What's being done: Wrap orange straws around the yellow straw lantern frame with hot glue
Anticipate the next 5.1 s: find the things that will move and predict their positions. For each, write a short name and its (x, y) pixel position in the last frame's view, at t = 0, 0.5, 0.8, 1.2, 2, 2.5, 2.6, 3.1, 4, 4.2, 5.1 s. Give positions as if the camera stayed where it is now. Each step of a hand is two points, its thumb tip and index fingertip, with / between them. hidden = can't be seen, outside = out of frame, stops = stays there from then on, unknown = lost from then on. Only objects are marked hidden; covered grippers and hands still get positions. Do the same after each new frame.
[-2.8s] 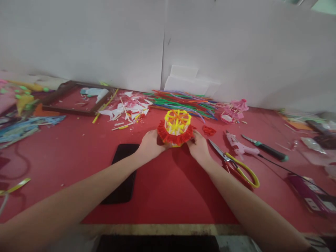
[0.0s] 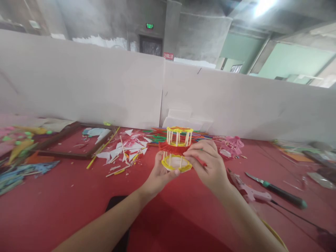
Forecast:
yellow lantern frame with red fringe: (177, 148) (176, 149) (177, 149) (173, 146) (176, 157) (171, 167) (171, 170) (168, 176) (172, 180) (174, 181) (176, 184)
left hand: (180, 169)/(170, 155) (180, 170)/(169, 152) (179, 171)/(169, 149) (173, 166)/(164, 147) (175, 180)/(163, 159) (168, 196)/(156, 159) (165, 202)/(155, 162) (182, 191)/(165, 152) (180, 186)/(186, 177) stops
right hand: (188, 155)/(184, 156) (189, 154)/(185, 156) (189, 154)/(187, 156) (197, 153)/(192, 146) (206, 175)/(204, 172) (190, 155)/(187, 152) (186, 157)/(183, 153) (181, 171)/(176, 165) (179, 133)/(180, 130) (172, 138)/(172, 134) (178, 129)/(180, 125)

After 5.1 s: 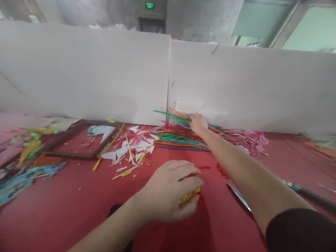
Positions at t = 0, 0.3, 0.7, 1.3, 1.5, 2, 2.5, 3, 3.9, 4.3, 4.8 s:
yellow lantern frame with red fringe: (189, 193) (189, 193) (181, 187) (181, 187) (181, 187) (181, 187) (181, 187) (185, 185) (186, 178) stops
orange straw: hidden hidden hidden hidden hidden (179, 113) (183, 135) (193, 194) (193, 205) (218, 204) (218, 194)
left hand: (196, 195)/(204, 187) (195, 195)/(203, 187) (204, 205)/(206, 185) (147, 148)/(158, 159) (151, 150)/(161, 162) (152, 149)/(161, 160) (159, 171)/(167, 157) (185, 211)/(185, 197) (186, 199)/(188, 195) (185, 194)/(189, 194) (181, 186)/(181, 188)
right hand: (186, 123)/(188, 118) (181, 127)/(182, 122) (171, 131)/(171, 126) (167, 131)/(167, 125) (164, 131)/(165, 125) (174, 97)/(175, 98) outside/(177, 39) (204, 191)/(201, 196) (193, 197)/(191, 201) (194, 195)/(191, 190) (204, 187)/(203, 189)

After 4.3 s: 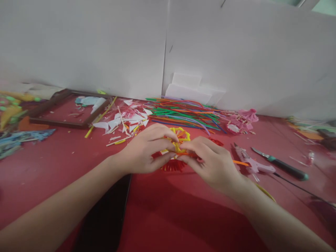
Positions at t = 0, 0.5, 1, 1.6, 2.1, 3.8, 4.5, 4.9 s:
yellow lantern frame with red fringe: (177, 145) (176, 144) (177, 145) (176, 145) (176, 143) (170, 145) (172, 149) (172, 149)
orange straw: (202, 155) (203, 149) (203, 148) (191, 148) (192, 146) (199, 160) stops
pink hot glue gun: (253, 165) (253, 165) (253, 165) (253, 165) hidden hidden (217, 192) (216, 193)
left hand: (174, 154)/(177, 154) (170, 149)/(171, 150) (169, 147)/(170, 150) (168, 146)/(167, 146) (167, 147)/(165, 145) (174, 160)/(161, 135) (176, 164)/(163, 136) (176, 163)/(163, 136)
right hand: (182, 155)/(180, 151) (192, 150)/(191, 152) (192, 148)/(192, 151) (190, 148)/(188, 147) (195, 144)/(198, 143) unknown

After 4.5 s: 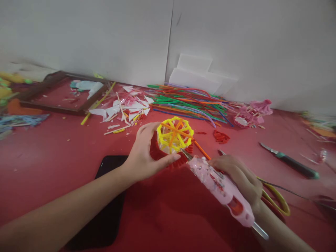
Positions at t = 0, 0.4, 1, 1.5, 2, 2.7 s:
pink hot glue gun: (220, 188) (220, 189) (221, 189) (224, 190) (226, 190) (227, 185)
right hand: (218, 178)/(210, 169) (219, 177)/(210, 172) (219, 178)/(214, 174) (220, 175)/(216, 175) (222, 175)/(218, 177) (218, 175)/(216, 169)

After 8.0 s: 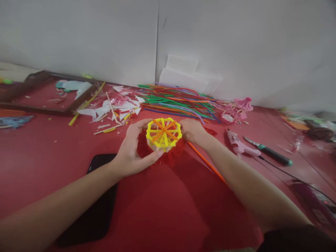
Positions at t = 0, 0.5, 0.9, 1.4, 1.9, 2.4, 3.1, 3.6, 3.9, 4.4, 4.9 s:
orange straw: (205, 161) (212, 97) (178, 145) (172, 149) (172, 153) (174, 151) (175, 150) (177, 148) stops
left hand: (159, 151)/(152, 123) (160, 157)/(148, 119) (139, 114)/(148, 115) (154, 136)/(158, 134) (162, 144)/(163, 146) (161, 146)/(163, 147) (159, 141)/(164, 145) (158, 140)/(160, 147) (158, 138)/(160, 147) stops
right hand: (175, 132)/(178, 129) (217, 100)/(214, 100) (187, 146)/(183, 147) (183, 153)/(176, 155) (181, 156)/(177, 165) (179, 155)/(183, 162) (179, 156)/(181, 163) (178, 151)/(184, 153) (179, 149)/(185, 147) (180, 146)/(179, 141) (180, 149)/(180, 146)

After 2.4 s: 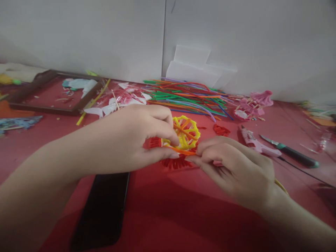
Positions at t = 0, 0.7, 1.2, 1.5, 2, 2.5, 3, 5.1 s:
orange straw: (189, 153) (190, 153) (193, 151) (191, 149) (190, 147) (192, 150) (197, 150) (188, 149)
left hand: (176, 149)/(177, 149) (172, 142)/(177, 146) (171, 141)/(172, 149) (170, 139)/(173, 148) (168, 137)/(173, 148) (168, 139)/(174, 147) (170, 147)/(162, 148) unknown
right hand: (195, 158)/(200, 167) (195, 159)/(198, 167) (194, 154)/(201, 156) (194, 151)/(201, 149) (194, 147)/(193, 141) (195, 151)/(195, 148) (212, 160)/(199, 163) (193, 148)/(190, 145)

